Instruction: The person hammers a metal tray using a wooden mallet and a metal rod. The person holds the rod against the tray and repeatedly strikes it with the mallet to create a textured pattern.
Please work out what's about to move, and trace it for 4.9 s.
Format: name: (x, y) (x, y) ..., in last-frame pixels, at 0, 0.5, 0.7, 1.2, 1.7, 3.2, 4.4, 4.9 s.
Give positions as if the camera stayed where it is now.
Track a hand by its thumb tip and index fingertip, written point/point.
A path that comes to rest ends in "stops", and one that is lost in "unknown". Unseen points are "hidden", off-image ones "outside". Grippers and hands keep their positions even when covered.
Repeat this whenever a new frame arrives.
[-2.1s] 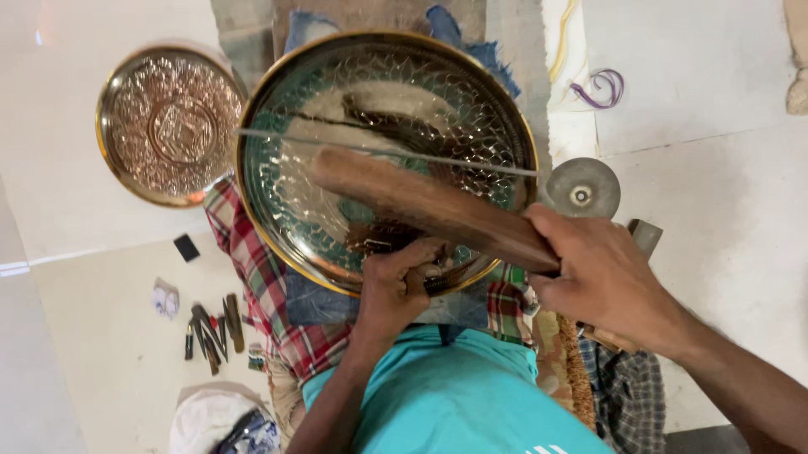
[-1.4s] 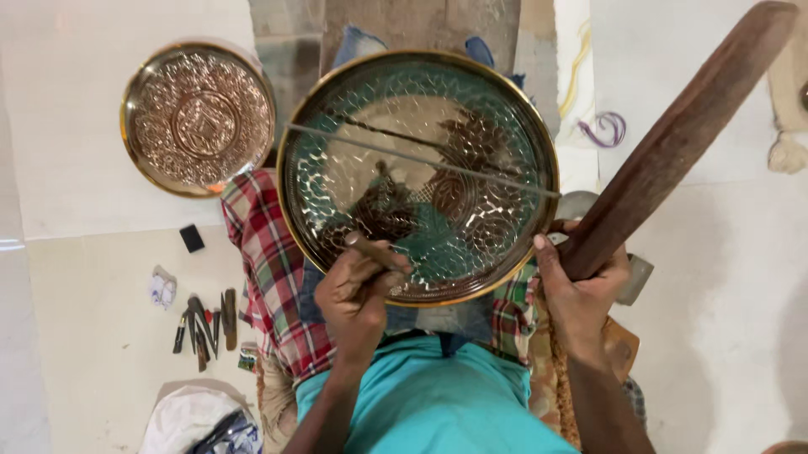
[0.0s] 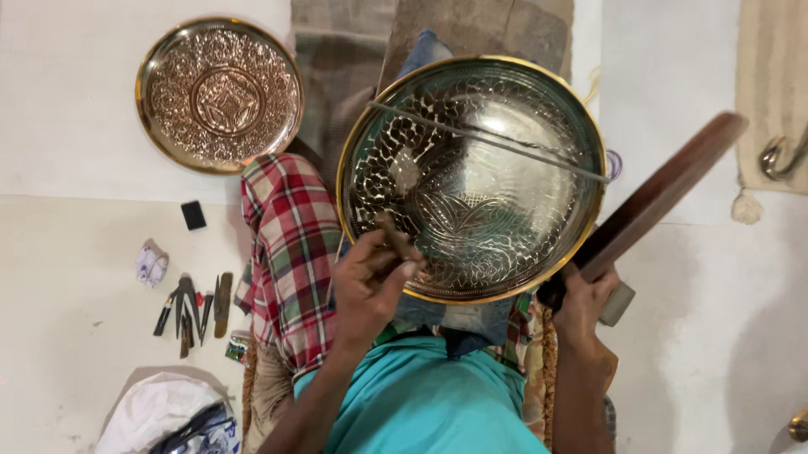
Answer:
large gold-rimmed metal tray: (471, 179) (473, 160) stops
wooden mallet stick: (650, 206) (663, 255) (486, 247) (435, 224) (421, 211) (423, 202) (439, 156) (489, 144)
short metal punch rod: (396, 240) (432, 256) (434, 262) (431, 264) (430, 260) (429, 257) (435, 254) (439, 252)
left hand: (411, 265)/(406, 240) (421, 270)/(439, 251) (411, 272)/(435, 251) (414, 266)/(436, 250) (412, 263)/(436, 246) (417, 284)/(432, 250) (406, 285)/(429, 250) (407, 272)/(438, 241)
right hand: (567, 245)/(601, 241) (553, 335)/(579, 311) (520, 330)/(536, 291) (535, 299)/(534, 258) (522, 284)/(523, 240) (525, 280)/(517, 246) (508, 270)/(522, 237) (508, 252)/(521, 227)

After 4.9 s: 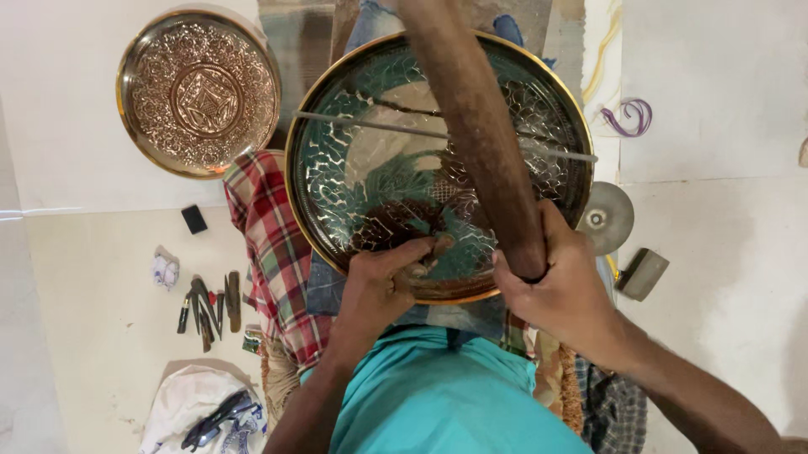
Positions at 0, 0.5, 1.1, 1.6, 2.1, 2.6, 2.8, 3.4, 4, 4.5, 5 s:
wooden mallet stick: (477, 132) (435, 209) (459, 233) (492, 219) (519, 221) (485, 237) (487, 243) (489, 259) (563, 272) (546, 233) (582, 197)
short metal punch rod: (437, 248) (429, 261) (432, 261) (445, 256) (449, 257) (454, 259) (455, 263) (454, 266) (457, 273) (435, 252) (434, 248)
left hand: (406, 270)/(434, 239) (403, 278)/(434, 239) (403, 277)/(439, 239) (406, 276)/(447, 243) (408, 277)/(447, 246) (406, 278)/(448, 246) (416, 278)/(452, 250) (426, 288)/(459, 261) (423, 284)/(452, 261) (397, 263)/(433, 246) (390, 259)/(429, 241)
right hand: (503, 252)/(518, 223) (517, 299)/(524, 262) (524, 315)/(530, 270) (519, 301)/(534, 276) (510, 308)/(531, 272) (508, 319)/(525, 295) (506, 322)/(523, 299) (503, 337)/(519, 312) (503, 328)/(528, 303) (503, 322)/(524, 310) (523, 307)/(545, 284)

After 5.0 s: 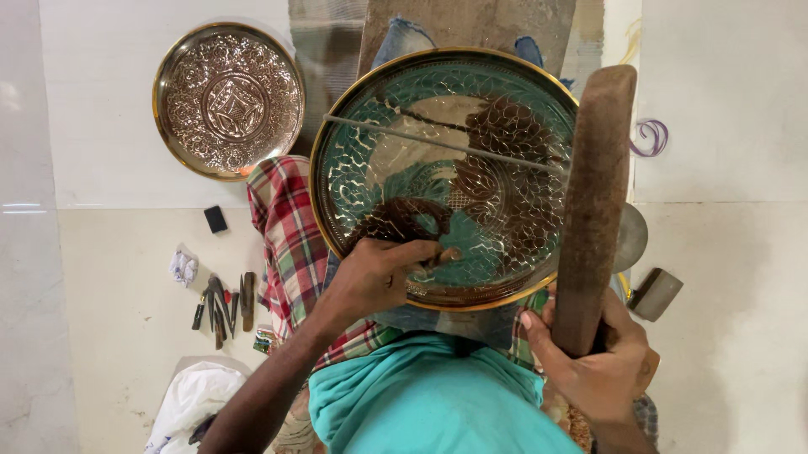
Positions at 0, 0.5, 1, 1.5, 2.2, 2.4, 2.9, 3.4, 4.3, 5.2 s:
wooden mallet stick: (593, 212) (467, 235) (538, 228) (514, 242) (482, 255) (495, 260) (457, 218) (410, 219) (400, 207) (409, 175)
short metal punch rod: (444, 256) (441, 259) (449, 258) (457, 261) (454, 264) (423, 249) (425, 243) (408, 253) (407, 252) (422, 241)
left hand: (401, 264)/(441, 249) (399, 270)/(440, 251) (406, 275)/(443, 248) (416, 282)/(452, 250) (407, 276)/(451, 255) (405, 255)/(437, 232) (403, 243)/(429, 230) (402, 244)/(419, 239) (403, 273)/(420, 240) (400, 265)/(424, 234)
right hand: (531, 318)/(554, 296) (515, 320)/(531, 286) (511, 307)/(532, 286) (512, 328)/(532, 306) (508, 331)/(530, 313) (504, 336)/(530, 316) (494, 305)/(510, 266) (522, 290)/(517, 238) (501, 280)/(509, 232) (492, 272)/(500, 224)

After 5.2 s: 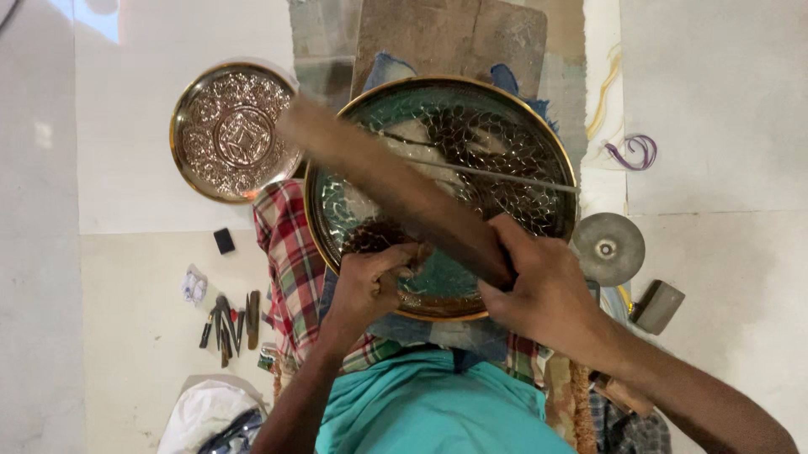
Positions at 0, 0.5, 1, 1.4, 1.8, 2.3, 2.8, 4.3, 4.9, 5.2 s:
wooden mallet stick: (400, 193) (403, 197) (417, 212) (397, 224) (395, 192) (423, 211) (448, 183) (445, 183) (429, 198) (409, 237)
short metal punch rod: (418, 257) (418, 258) (418, 258) (408, 265) (414, 259) (426, 262) (437, 258) (432, 261) (433, 264) (418, 276)
left hand: (398, 281)/(419, 250) (399, 284)/(419, 252) (393, 265)/(420, 243) (394, 261)/(418, 248) (396, 269)/(418, 249) (407, 274)/(433, 245) (403, 278)/(430, 249) (410, 265)/(438, 255) (402, 274)/(433, 258) (402, 275)/(433, 258)
right hand: (483, 284)/(488, 237) (479, 281)/(487, 234) (486, 297)/(491, 244) (490, 286)/(492, 241) (480, 285)/(490, 239) (477, 295)/(485, 255) (502, 280)/(513, 253) (483, 290)/(502, 255) (499, 292)/(512, 253) (499, 310)/(502, 264)

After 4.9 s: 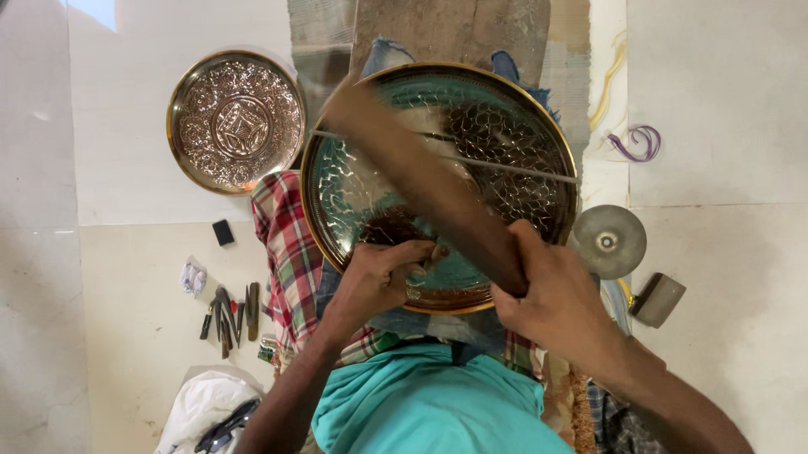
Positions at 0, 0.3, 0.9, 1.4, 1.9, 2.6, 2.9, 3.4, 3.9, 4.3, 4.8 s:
wooden mallet stick: (429, 189) (409, 229) (419, 207) (450, 190) (424, 222) (474, 163) (422, 223) (428, 229) (432, 221) (430, 219) (422, 217)
short metal punch rod: (433, 256) (417, 268) (426, 259) (432, 253) (416, 256) (440, 256) (424, 267) (426, 265) (428, 261) (423, 262) (422, 258)
right hand: (499, 284)/(513, 245) (499, 302)/(503, 257) (494, 295)/(501, 259) (486, 284)/(501, 251) (493, 302)/(498, 265) (506, 277)/(524, 260) (505, 306)/(514, 262) (497, 302)/(509, 261) (509, 301)/(513, 261) (510, 300)/(517, 256) (500, 297)/(509, 249)

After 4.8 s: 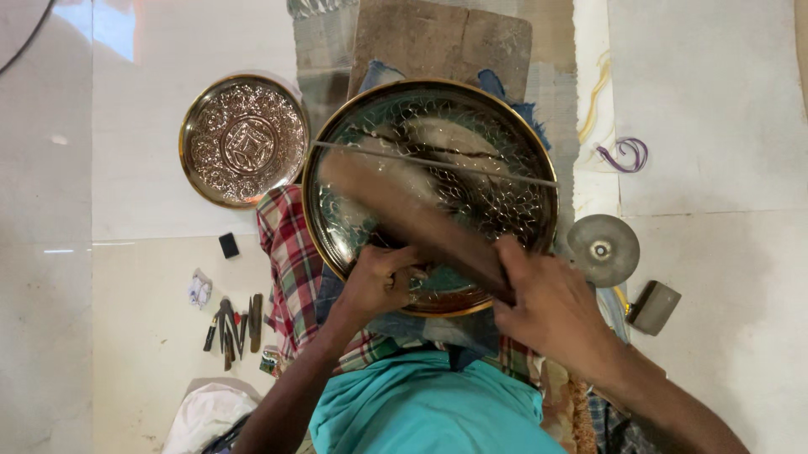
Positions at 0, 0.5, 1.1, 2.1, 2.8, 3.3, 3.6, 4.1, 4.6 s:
wooden mallet stick: (419, 227) (425, 227) (424, 231) (515, 219) (450, 245) (461, 243) (471, 233) (462, 246) (483, 239)
short metal punch rod: (420, 267) (422, 265) (421, 269) (425, 256) (439, 282) (440, 283) (452, 271) (443, 281) (453, 276)
left hand: (403, 270)/(434, 249) (405, 271)/(434, 248) (407, 272)/(432, 250) (425, 278)/(431, 261) (419, 285)/(448, 265) (424, 288)/(444, 270) (422, 285)/(446, 271) (424, 288)/(451, 265) (428, 292)/(454, 265)
right hand: (496, 304)/(504, 257) (498, 307)/(502, 256) (502, 304)/(505, 257) (484, 316)/(495, 283) (519, 317)/(520, 264) (517, 325)/(526, 280) (526, 314)/(534, 288) (521, 331)/(527, 294) (522, 324)/(534, 296)

